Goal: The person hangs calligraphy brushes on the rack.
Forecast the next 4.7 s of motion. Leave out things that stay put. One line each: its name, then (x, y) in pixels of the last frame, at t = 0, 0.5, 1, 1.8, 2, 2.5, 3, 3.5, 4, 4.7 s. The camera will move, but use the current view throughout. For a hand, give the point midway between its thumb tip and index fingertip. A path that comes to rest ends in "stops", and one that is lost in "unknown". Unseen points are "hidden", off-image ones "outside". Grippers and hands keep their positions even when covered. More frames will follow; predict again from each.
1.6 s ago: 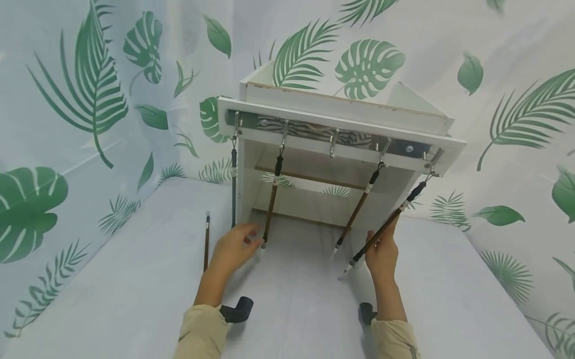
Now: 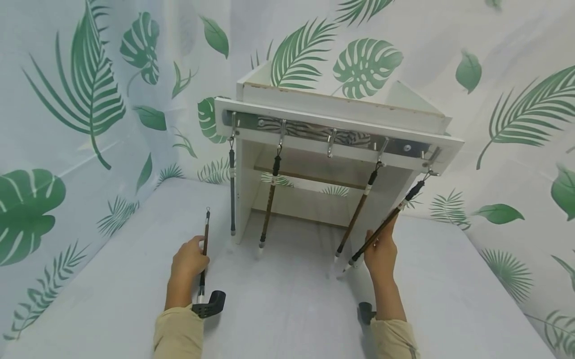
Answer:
brown calligraphy brush with black ends: (204, 256) (207, 225) (212, 204) (259, 212) (263, 215) (291, 220) (298, 227) (302, 230) (297, 226) hidden
left hand: (215, 248) (218, 218) (223, 206) (268, 217) (273, 220) (296, 230) (304, 235) (309, 236) (304, 234) unknown

